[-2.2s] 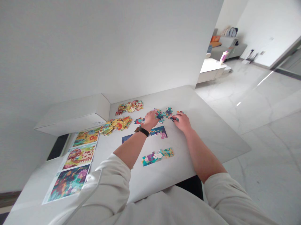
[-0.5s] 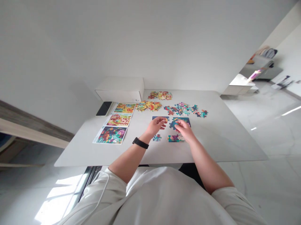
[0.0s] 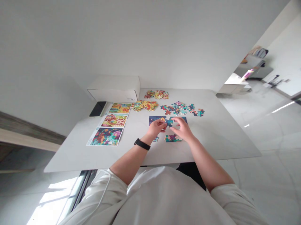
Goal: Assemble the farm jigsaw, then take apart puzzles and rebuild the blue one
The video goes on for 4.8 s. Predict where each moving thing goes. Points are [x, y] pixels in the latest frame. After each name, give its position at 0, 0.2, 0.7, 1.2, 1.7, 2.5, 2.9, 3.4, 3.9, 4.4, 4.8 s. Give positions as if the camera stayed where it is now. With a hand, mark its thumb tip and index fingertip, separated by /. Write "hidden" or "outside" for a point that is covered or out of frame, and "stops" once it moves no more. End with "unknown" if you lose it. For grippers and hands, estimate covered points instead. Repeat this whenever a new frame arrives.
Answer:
left hand: [170, 123]/[164, 124] [168, 120]/[164, 120] [159, 123]/[163, 120] [160, 124]/[163, 121] [161, 124]/[163, 120] [164, 127]/[166, 122] [165, 127]/[166, 122] [154, 115]/[155, 115] [145, 114]/[147, 116] stops
right hand: [171, 127]/[171, 120] [171, 123]/[167, 120] [172, 120]/[168, 118] [171, 121]/[167, 119] [170, 121]/[166, 118] [170, 121]/[168, 119] [170, 120]/[168, 119] [172, 118]/[169, 116] [182, 110]/[179, 108] [205, 109]/[203, 106] [199, 118]/[199, 115]

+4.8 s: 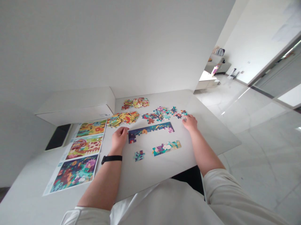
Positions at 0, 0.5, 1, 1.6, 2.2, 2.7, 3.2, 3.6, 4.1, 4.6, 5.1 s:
red and navy edge puzzle piece: [184, 113] [184, 113] [184, 113] [182, 116] [173, 121] [170, 122] [163, 123] [141, 133] [134, 144] stops
left hand: [126, 129]/[129, 130] [126, 129]/[129, 130] [126, 129]/[129, 130] [126, 129]/[129, 130] [127, 129]/[130, 130] [127, 129]/[130, 130] [129, 128]/[130, 126] [140, 134]/[137, 135] [134, 142]/[132, 144] [127, 143]/[129, 140] [131, 145]/[134, 142]
right hand: [183, 120]/[183, 117] [180, 120]/[180, 118] [180, 120]/[180, 117] [177, 118]/[178, 116] [171, 123]/[172, 119] [170, 124]/[172, 120] [165, 124]/[166, 121] [144, 134]/[141, 129] [140, 146]/[135, 144] [138, 148]/[134, 147] [138, 149]/[134, 147]

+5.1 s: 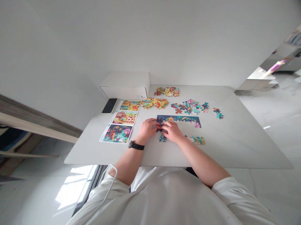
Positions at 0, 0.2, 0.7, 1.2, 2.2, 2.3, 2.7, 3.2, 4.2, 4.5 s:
left hand: [157, 126]/[160, 125] [157, 127]/[160, 125] [159, 127]/[160, 125] [158, 126]/[159, 125] [154, 120]/[154, 118] stops
right hand: [162, 132]/[159, 129] [163, 131]/[160, 128] [165, 142]/[163, 138] [160, 145]/[158, 140] [218, 123]/[217, 117] [219, 124]/[218, 117] [222, 125]/[217, 121] [225, 126]/[216, 121] [211, 116]/[206, 112] [209, 115]/[205, 112]

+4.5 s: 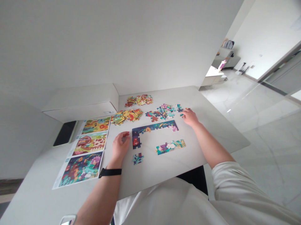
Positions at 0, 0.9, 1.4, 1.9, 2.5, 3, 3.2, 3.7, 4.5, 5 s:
purple and teal edge puzzle piece: hidden hidden hidden hidden hidden hidden hidden hidden [171, 106] [184, 133]
left hand: [128, 137]/[129, 134] [128, 137]/[129, 134] [127, 133]/[126, 130] [162, 113]/[163, 110] [166, 111]/[165, 105] [160, 114]/[158, 107] [158, 114]/[157, 108] [157, 114]/[157, 110] [171, 157]/[174, 148] [181, 157]/[182, 148]
right hand: [184, 116]/[179, 114] [180, 112]/[178, 110] [176, 113]/[173, 111] [170, 111]/[169, 108] [171, 111]/[171, 107] [171, 111]/[170, 108] [168, 114]/[166, 112] [170, 113]/[168, 109] [169, 109]/[169, 107] [184, 132]/[185, 130]

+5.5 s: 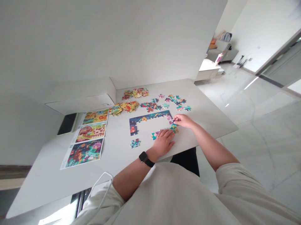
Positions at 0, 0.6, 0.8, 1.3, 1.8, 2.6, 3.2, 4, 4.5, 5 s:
magenta edge puzzle piece: hidden hidden hidden hidden hidden [167, 100] [168, 99] [169, 99] [172, 104] [173, 110]
left hand: [174, 142]/[176, 135] [174, 142]/[177, 136] [174, 143]/[177, 137] [175, 144]/[176, 137] [169, 137]/[170, 130] [120, 121]/[122, 122] stops
right hand: [174, 123]/[174, 121] [173, 124]/[172, 123] [174, 125]/[172, 124] [175, 125]/[173, 125] [177, 120]/[175, 119] [180, 118]/[178, 118] [172, 101]/[169, 100] [170, 102]/[168, 99] [171, 105]/[173, 103] [174, 110]/[176, 109]

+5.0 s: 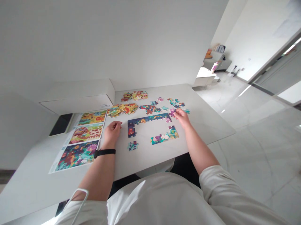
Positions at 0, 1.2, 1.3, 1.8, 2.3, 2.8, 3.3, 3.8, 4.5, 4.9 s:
magenta edge puzzle piece: [173, 112] [170, 122] [170, 123] [169, 122] [170, 123] [170, 124] stops
left hand: [119, 124]/[121, 123] [172, 137]/[173, 132] [172, 137]/[174, 132] [172, 137]/[172, 132] [174, 139]/[173, 133] [174, 140]/[173, 133] [175, 140]/[173, 132] [149, 123]/[149, 118] [120, 119]/[122, 125] [122, 120]/[123, 125]
right hand: [173, 112]/[175, 112] [172, 121]/[171, 121] [172, 122]/[171, 122] [171, 123]/[170, 121] [171, 123]/[169, 122] [170, 123]/[168, 123] [170, 124]/[168, 123] [173, 117]/[171, 118] [174, 113]/[172, 118] [175, 114]/[173, 114]

